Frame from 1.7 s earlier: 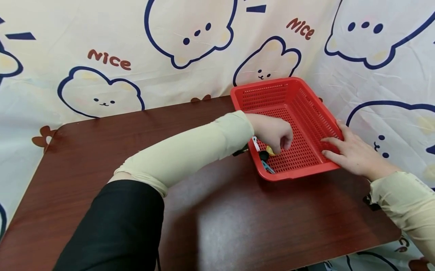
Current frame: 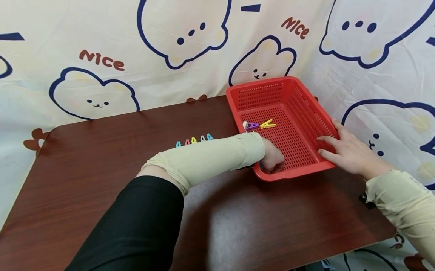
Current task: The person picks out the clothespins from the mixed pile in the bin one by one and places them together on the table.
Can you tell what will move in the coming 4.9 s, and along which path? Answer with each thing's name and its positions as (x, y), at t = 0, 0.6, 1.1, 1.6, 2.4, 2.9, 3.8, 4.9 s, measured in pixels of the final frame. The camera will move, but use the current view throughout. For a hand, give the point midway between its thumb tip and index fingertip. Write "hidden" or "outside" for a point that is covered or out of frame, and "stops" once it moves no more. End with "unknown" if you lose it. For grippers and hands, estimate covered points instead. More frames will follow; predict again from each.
light blue clothespin: (270, 160) (275, 154) (258, 116) (206, 110) (180, 128) (183, 132) (180, 134) (206, 156)
left hand: (265, 173) (278, 155) (257, 108) (201, 103) (173, 121) (179, 128) (178, 126) (202, 147)

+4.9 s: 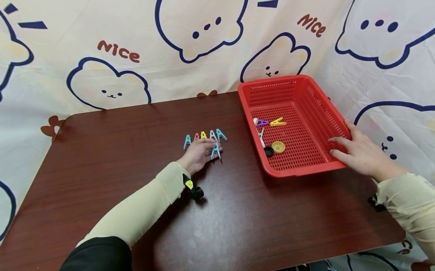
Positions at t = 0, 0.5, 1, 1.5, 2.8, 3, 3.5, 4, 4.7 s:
light blue clothespin: (216, 151) (224, 154) (230, 149) stops
left hand: (212, 142) (214, 143) (214, 140) (230, 153) (227, 160) (229, 153) (239, 112) (269, 91) (310, 82)

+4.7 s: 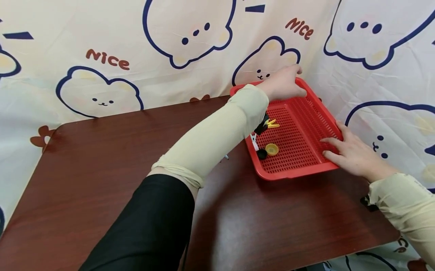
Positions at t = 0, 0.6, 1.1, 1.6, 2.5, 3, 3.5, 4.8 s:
yellow clothespin: (272, 124) (272, 124) (272, 124) (272, 124) hidden hidden hidden (290, 108)
left hand: (299, 84) (299, 106) (294, 111) (282, 123) unknown

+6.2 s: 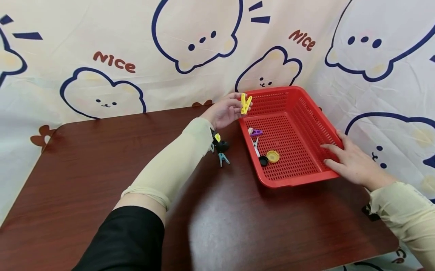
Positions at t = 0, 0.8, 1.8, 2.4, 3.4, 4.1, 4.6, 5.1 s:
yellow clothespin: (245, 104) (227, 110) (213, 126) (211, 138) (210, 158) (213, 160) stops
left hand: (240, 100) (222, 103) (211, 117) (208, 129) (206, 150) stops

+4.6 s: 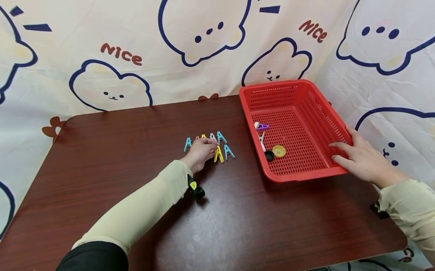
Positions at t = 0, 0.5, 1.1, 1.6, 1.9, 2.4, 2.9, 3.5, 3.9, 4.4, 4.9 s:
left hand: (213, 144) (214, 145) (213, 146) (213, 146) (211, 146) (206, 144) (210, 150) (231, 164) (231, 161) (239, 152) (246, 104)

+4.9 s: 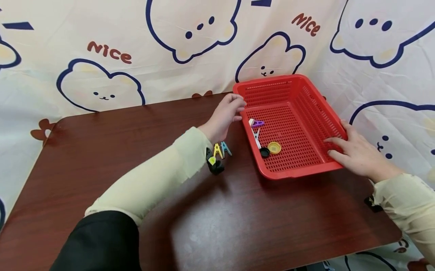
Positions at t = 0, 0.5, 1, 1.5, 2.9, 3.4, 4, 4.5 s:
purple clothespin: (258, 124) (258, 124) (258, 124) (258, 124) hidden hidden (280, 117) (274, 104)
left hand: (240, 101) (264, 75) (282, 85) (281, 105) (264, 124) unknown
right hand: (323, 147) (323, 147) (323, 148) (323, 148) (322, 146) (320, 145) (326, 136) (323, 137)

